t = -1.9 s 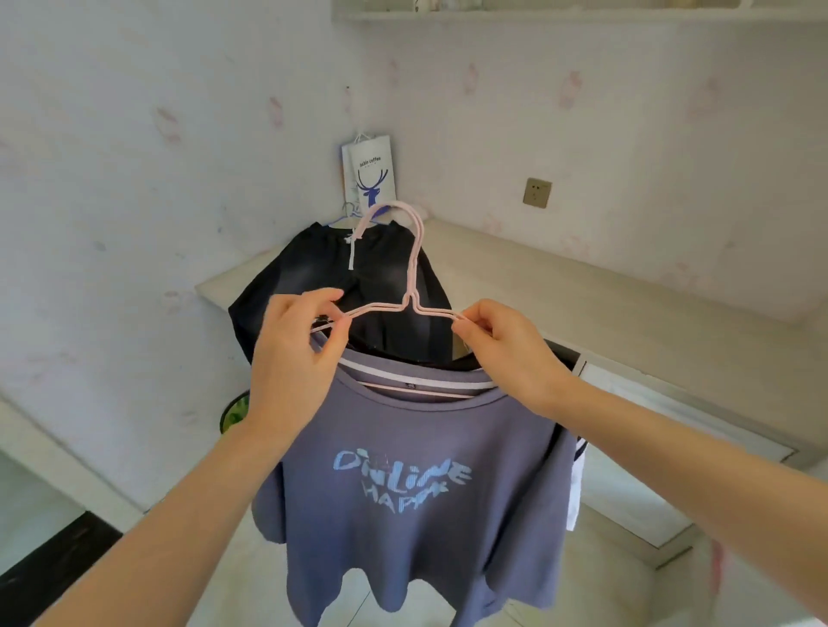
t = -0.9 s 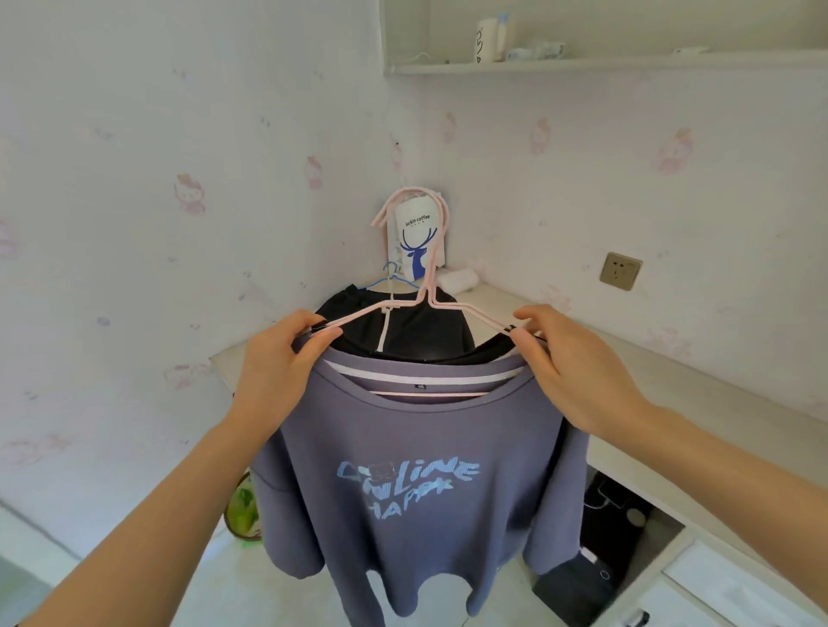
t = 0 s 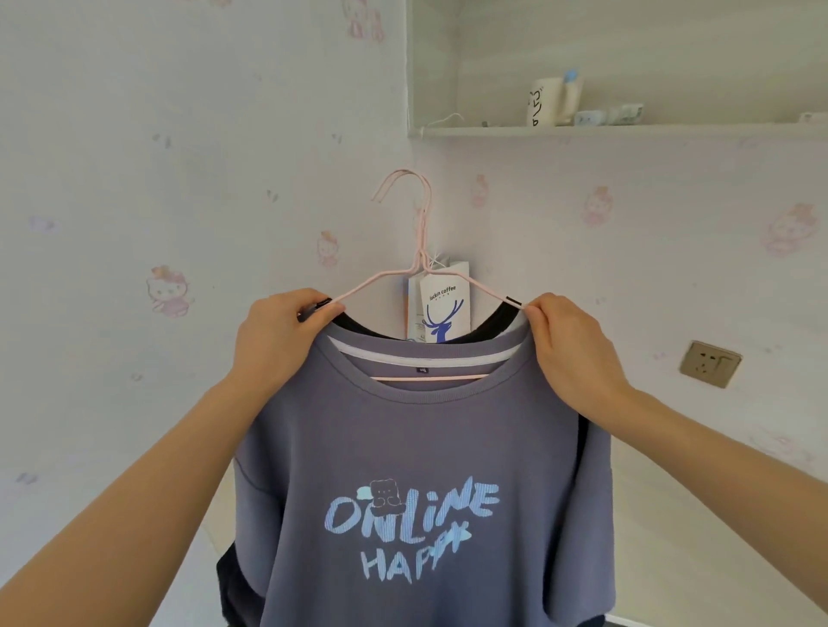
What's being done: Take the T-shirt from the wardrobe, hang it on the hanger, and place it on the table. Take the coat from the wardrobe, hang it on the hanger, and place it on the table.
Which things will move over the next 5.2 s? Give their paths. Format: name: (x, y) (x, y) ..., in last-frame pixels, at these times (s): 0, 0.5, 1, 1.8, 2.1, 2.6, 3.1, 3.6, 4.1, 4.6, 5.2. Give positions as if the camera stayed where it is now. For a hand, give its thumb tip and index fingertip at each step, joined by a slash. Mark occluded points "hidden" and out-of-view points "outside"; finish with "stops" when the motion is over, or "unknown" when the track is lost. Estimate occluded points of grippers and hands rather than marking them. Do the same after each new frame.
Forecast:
purple printed T-shirt bunched with a second shirt on pink hangers: (417, 504) (422, 478) (419, 527) (414, 504) (415, 522) (414, 530) (413, 527) stops
left hand: (337, 299)/(336, 307) (366, 314)/(357, 330) (340, 389)/(340, 400) (344, 356)/(338, 361) (355, 373)/(350, 374) (350, 389)/(353, 380) (381, 404)/(372, 388) (395, 456)/(386, 441) (390, 548)/(386, 522) (428, 616)/(437, 580) outside
right hand: (535, 304)/(530, 324) (495, 306)/(498, 324) (475, 356)/(476, 367) (462, 347)/(461, 351) (461, 364)/(460, 368) (461, 368)/(460, 371) (455, 382)/(458, 365) (461, 438)/(465, 417) (460, 535)/(473, 507) outside/(511, 626) outside

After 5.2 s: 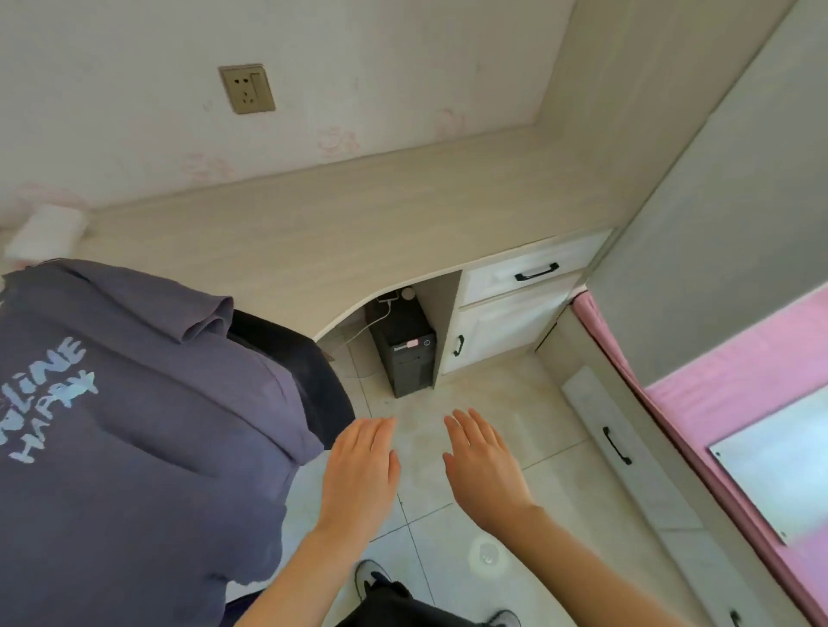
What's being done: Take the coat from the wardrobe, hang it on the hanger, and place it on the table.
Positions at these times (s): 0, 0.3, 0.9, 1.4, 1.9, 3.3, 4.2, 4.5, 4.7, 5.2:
camouflage jacket and white shirt on hangers: hidden hidden hidden (754, 114) (754, 114) (754, 114) (731, 96) (722, 87) (719, 86) (740, 73)
left hand: (396, 460)/(393, 427) (547, 501)/(547, 465) (786, 534)/(791, 500) outside outside outside outside outside outside outside
right hand: (447, 475)/(455, 434) (590, 527)/(602, 486) outside outside outside outside outside outside outside outside

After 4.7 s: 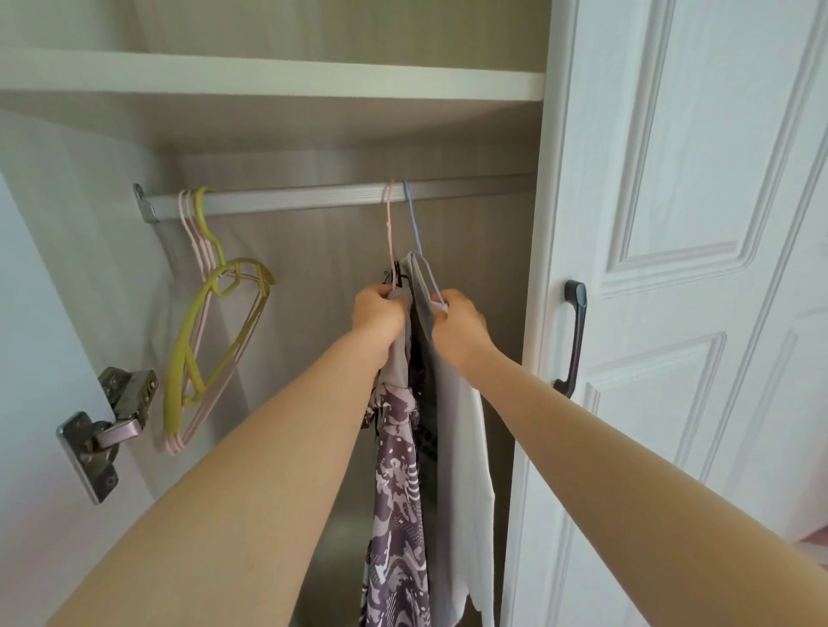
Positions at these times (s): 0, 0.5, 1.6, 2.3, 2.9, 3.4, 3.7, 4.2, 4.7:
camouflage jacket and white shirt on hangers: (420, 459) (416, 457) outside hidden hidden hidden hidden hidden hidden
left hand: (404, 297)/(402, 294) (381, 242)/(379, 250) outside unknown
right hand: (443, 310)/(434, 300) (448, 286)/(437, 275) unknown

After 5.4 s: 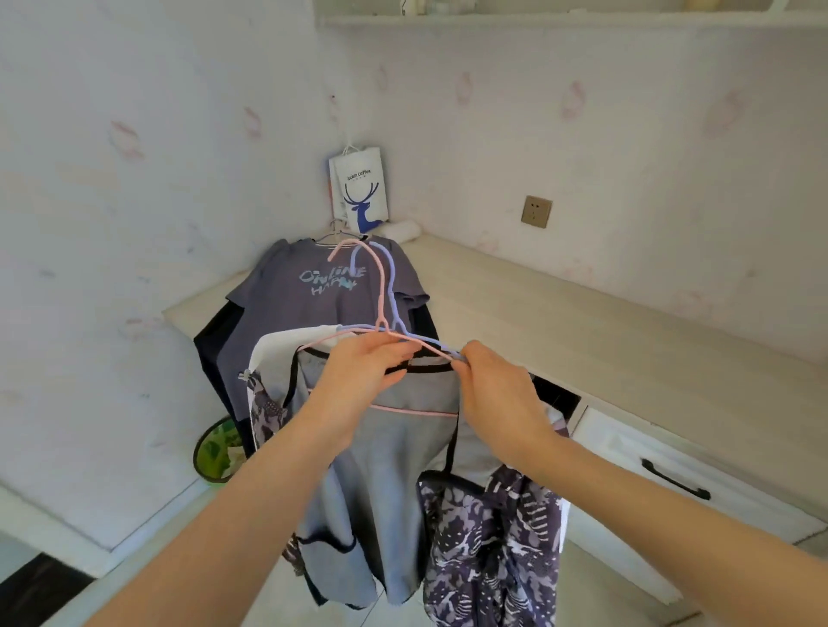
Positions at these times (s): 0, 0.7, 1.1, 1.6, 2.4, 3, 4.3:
camouflage jacket and white shirt on hangers: (408, 485) (375, 348) (329, 276) (328, 254) (346, 319) stops
left hand: (413, 347)/(423, 341) (283, 246)/(273, 225) (240, 153)/(241, 156) (256, 138)/(255, 148) (300, 235)/(294, 234) (294, 257)/(288, 248) (316, 249)/(307, 239)
right hand: (457, 354)/(468, 373) (410, 208)/(417, 222) (366, 136)/(372, 150) (353, 122)/(363, 136) (361, 226)/(361, 230) (361, 232)/(364, 240) (363, 231)/(368, 234)

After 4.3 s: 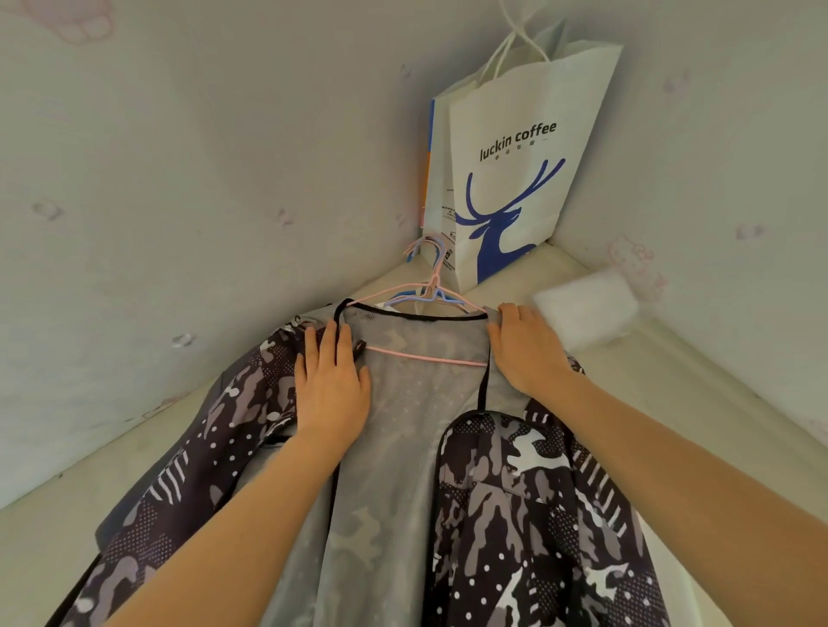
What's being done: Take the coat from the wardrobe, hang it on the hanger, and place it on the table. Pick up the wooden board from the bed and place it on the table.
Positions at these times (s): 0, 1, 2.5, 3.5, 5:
camouflage jacket and white shirt on hangers: (408, 491) (398, 600) (398, 600) hidden hidden
left hand: (361, 367)/(341, 327) outside unknown
right hand: (492, 322)/(503, 318) outside unknown

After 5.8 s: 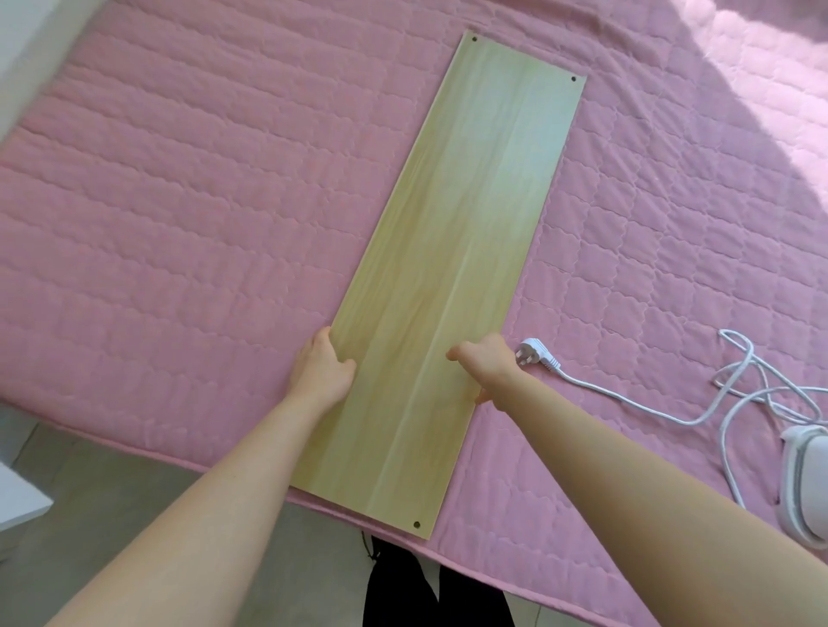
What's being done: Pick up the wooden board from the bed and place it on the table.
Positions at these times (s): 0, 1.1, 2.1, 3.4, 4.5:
long wooden board: (442, 278) (400, 365) (382, 390) (375, 511) hidden
left hand: (347, 361)/(323, 327) (333, 364)/(322, 346) (305, 412)/(296, 406) outside unknown
right hand: (454, 354)/(476, 354) (465, 369)/(464, 374) (427, 383)/(406, 348) (471, 548)/(394, 619) unknown

